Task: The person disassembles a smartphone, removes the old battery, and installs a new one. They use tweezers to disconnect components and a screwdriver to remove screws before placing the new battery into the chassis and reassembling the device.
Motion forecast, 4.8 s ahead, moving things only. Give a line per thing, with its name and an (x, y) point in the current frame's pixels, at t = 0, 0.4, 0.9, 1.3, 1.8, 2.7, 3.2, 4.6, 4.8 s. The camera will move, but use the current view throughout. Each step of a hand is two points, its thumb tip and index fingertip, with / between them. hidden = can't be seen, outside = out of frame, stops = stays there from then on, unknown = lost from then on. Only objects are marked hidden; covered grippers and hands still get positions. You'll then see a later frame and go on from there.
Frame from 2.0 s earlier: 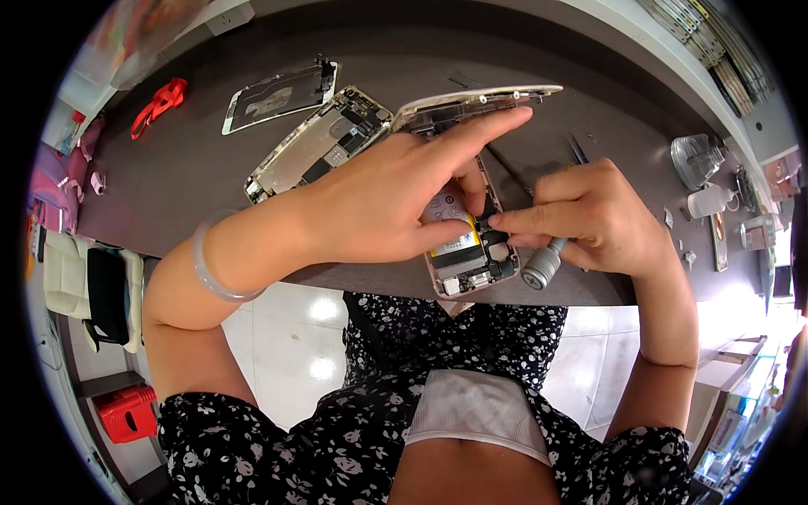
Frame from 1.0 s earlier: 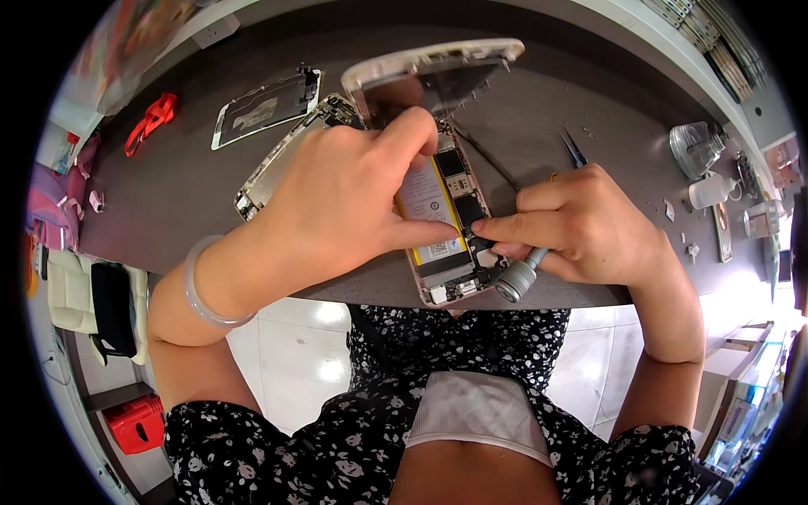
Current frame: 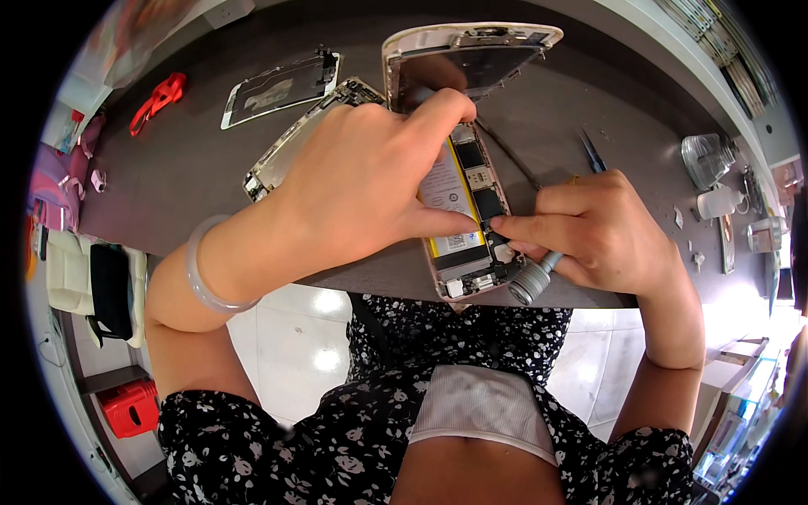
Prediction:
white smartphone with hinged screen: (458, 202) (459, 204) (460, 201) (459, 200) (461, 201) (462, 203) (462, 205) (476, 193) (476, 193)
left hand: (445, 225)/(461, 118) (450, 223)/(464, 116) (449, 223)/(466, 117) (450, 221)/(469, 119) (460, 222)/(478, 124) (447, 266)/(491, 124) (450, 267)/(479, 160) (463, 275)/(472, 230) (459, 275)/(467, 227)

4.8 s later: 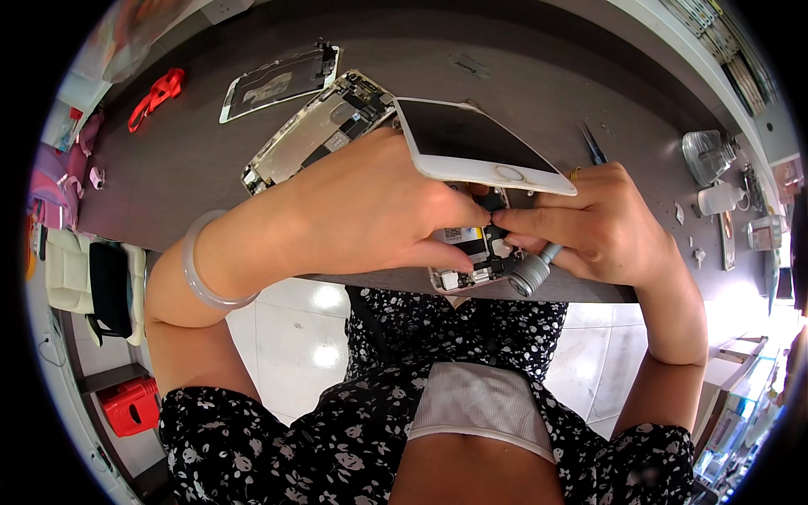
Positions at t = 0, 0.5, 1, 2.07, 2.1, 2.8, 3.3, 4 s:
white smartphone with hinged screen: (472, 184) (471, 183) (472, 184) (468, 202) (468, 201) (468, 188) (469, 181) (472, 180)
left hand: (455, 265)/(463, 218) (460, 266)/(468, 222) (460, 265)/(463, 222) (460, 265)/(483, 194) (461, 265)/(489, 188) (454, 264)/(473, 212) (459, 265)/(477, 221) (458, 252)/(450, 225)

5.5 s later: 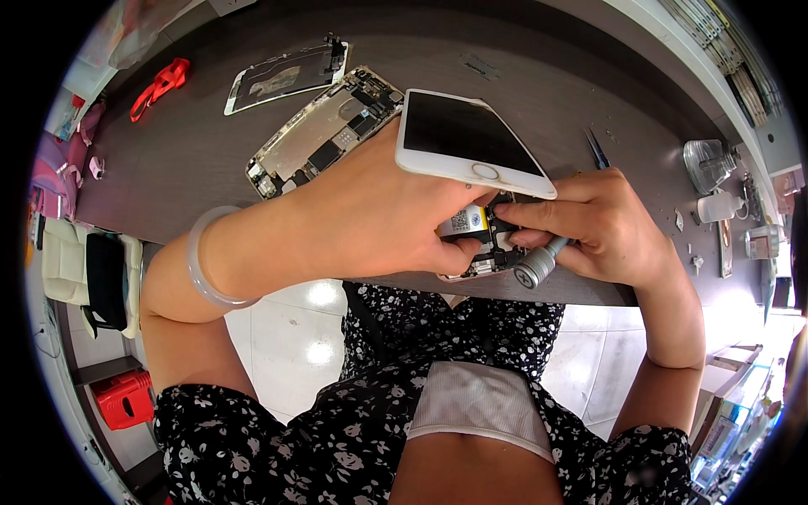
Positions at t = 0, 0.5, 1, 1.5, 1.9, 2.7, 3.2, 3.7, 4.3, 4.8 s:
gray metal screwdriver: (552, 249) (551, 246) (552, 244) (557, 241) (552, 244) (550, 245) (546, 252) (546, 255) (563, 247) (590, 220)
left hand: (466, 245)/(502, 188) (460, 247)/(466, 213) (465, 247)/(456, 217) (461, 248)/(461, 219) (463, 246)/(473, 206) (459, 250)/(473, 217) (459, 248)/(468, 220) (457, 247)/(492, 216) (466, 255)/(501, 220) (457, 280)/(499, 210)
right hand: (543, 243)/(512, 212) (545, 241)/(506, 213) (548, 240)/(512, 211) (546, 235)/(518, 206) (540, 243)/(512, 212) (541, 248)/(510, 210) (532, 248)/(509, 214) (534, 243)/(515, 219) (524, 231)/(543, 213) (547, 182)/(546, 163)

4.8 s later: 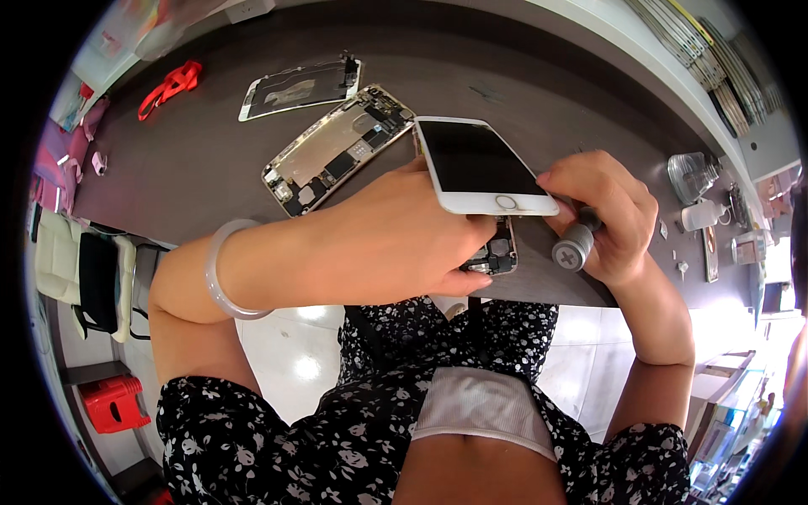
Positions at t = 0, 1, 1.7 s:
white smartphone with hinged screen: (477, 193) (470, 202) (486, 208)
gray metal screwdriver: (585, 229) (551, 258) (626, 115)
left hand: (463, 286)/(502, 222) (438, 278)/(488, 131) (446, 292)/(499, 148)
right hand: (546, 197)/(546, 179) (528, 247)/(525, 221) (617, 124)/(626, 111)

